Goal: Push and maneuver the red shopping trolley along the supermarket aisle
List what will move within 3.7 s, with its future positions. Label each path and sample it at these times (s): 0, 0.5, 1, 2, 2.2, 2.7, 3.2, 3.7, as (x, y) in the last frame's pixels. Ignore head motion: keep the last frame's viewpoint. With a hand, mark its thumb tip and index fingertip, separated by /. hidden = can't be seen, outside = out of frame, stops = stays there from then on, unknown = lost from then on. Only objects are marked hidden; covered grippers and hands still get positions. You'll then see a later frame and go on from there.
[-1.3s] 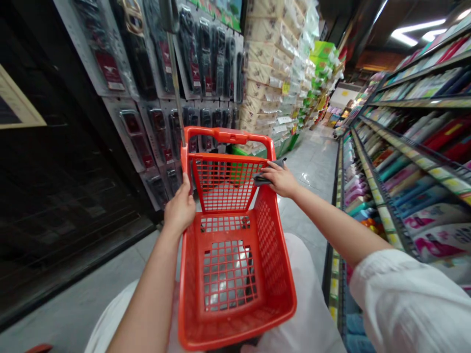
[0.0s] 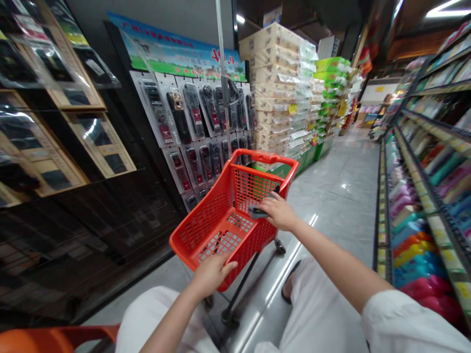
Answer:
red shopping trolley: (233, 220) (237, 217) (235, 212) (233, 209) (234, 209) (238, 209) (241, 207) (243, 205)
dark grey cleaning cloth: (260, 210) (256, 211) (258, 203) (301, 164) (316, 176) (312, 171) (310, 177) (298, 181)
left hand: (235, 261)/(231, 265) (222, 252)/(217, 261) (256, 232)/(249, 226) (250, 218)/(237, 226) (251, 217)/(238, 226) (254, 216)/(243, 226) (254, 213)/(249, 227) (259, 212)/(256, 223)
right hand: (266, 215)/(257, 208) (265, 218)/(253, 209) (260, 209)/(255, 202) (298, 167)/(296, 164) (311, 166)/(310, 166) (312, 165)/(308, 165) (305, 181)/(315, 173) (292, 188)/(303, 176)

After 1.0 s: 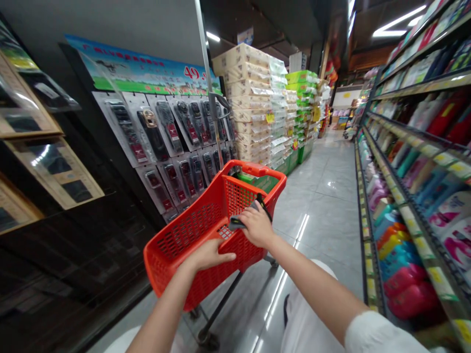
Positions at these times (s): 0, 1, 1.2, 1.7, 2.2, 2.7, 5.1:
red shopping trolley: (217, 231) (215, 228) (216, 228) (220, 227) (223, 225) (225, 223) (231, 216)
dark grey cleaning cloth: (241, 219) (280, 173) (296, 184) (291, 180) (290, 186) (278, 191) (275, 203)
left hand: (240, 251)/(234, 244) (234, 236)/(221, 247) (235, 235)/(222, 246) (238, 233)/(227, 246) (238, 230)/(234, 245) (243, 227)/(241, 240) (246, 218)/(244, 225)
right hand: (243, 224)/(238, 218) (278, 176)/(276, 174) (290, 174)/(289, 174) (291, 173)/(287, 174) (286, 190)/(294, 182) (273, 199)/(282, 185) (270, 206)/(279, 198)

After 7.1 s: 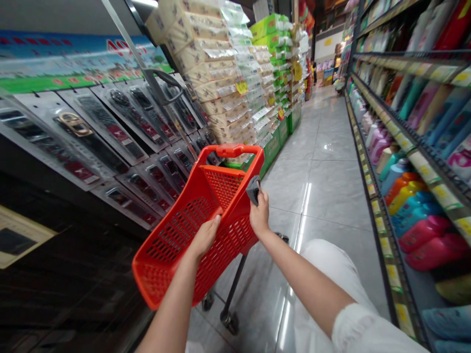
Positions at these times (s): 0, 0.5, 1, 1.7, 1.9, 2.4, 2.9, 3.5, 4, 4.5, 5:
dark grey cleaning cloth: (254, 189) (241, 206) (226, 234) (238, 196) (225, 218) (216, 239) (248, 194) (225, 236) (252, 195) (253, 199) (242, 219)
left hand: (223, 216)/(231, 221) (216, 213)/(231, 226) (209, 213)/(228, 229) (207, 211)/(230, 228) (204, 210)/(231, 228) (199, 211)/(229, 224) (217, 215)/(229, 219) (217, 214)/(227, 224) (224, 225)/(228, 227) (225, 225)/(229, 227) (219, 218)/(228, 225)
right hand: (253, 201)/(254, 184) (252, 216)/(240, 196) (233, 237)/(219, 230) (245, 207)/(230, 196) (238, 218)/(222, 211) (227, 241)/(211, 237) (256, 206)/(245, 191) (237, 236)/(220, 231) (265, 203)/(252, 192) (260, 204)/(248, 196) (255, 226)/(241, 214)

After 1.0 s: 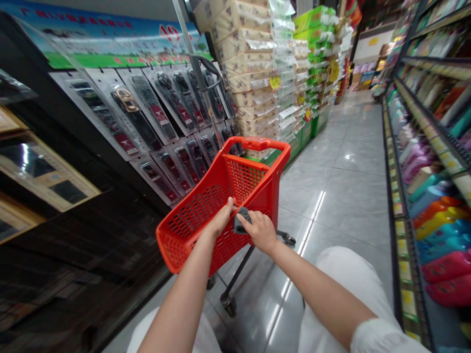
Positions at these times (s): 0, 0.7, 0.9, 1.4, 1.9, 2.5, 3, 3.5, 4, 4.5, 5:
dark grey cleaning cloth: (242, 221) (259, 187) (244, 205) (233, 222) (269, 187) (241, 222) (273, 188) (272, 192) (257, 210) (239, 225) (267, 203)
left hand: (231, 197)/(245, 216) (229, 195)/(247, 215) (226, 194)/(248, 215) (221, 194)/(246, 211) (236, 201)/(247, 207) (238, 200)/(245, 211) (245, 211)/(247, 214) (245, 210)/(247, 214) (240, 204)/(246, 212) stops
right hand: (248, 224)/(236, 216) (265, 198)/(252, 185) (256, 207)/(242, 198) (243, 227)/(228, 220) (275, 199)/(266, 183) (252, 224)/(237, 216) (284, 198)/(273, 185) (278, 199)/(268, 189) (269, 218)/(258, 205) (252, 228)/(237, 219) (274, 210)/(271, 191)

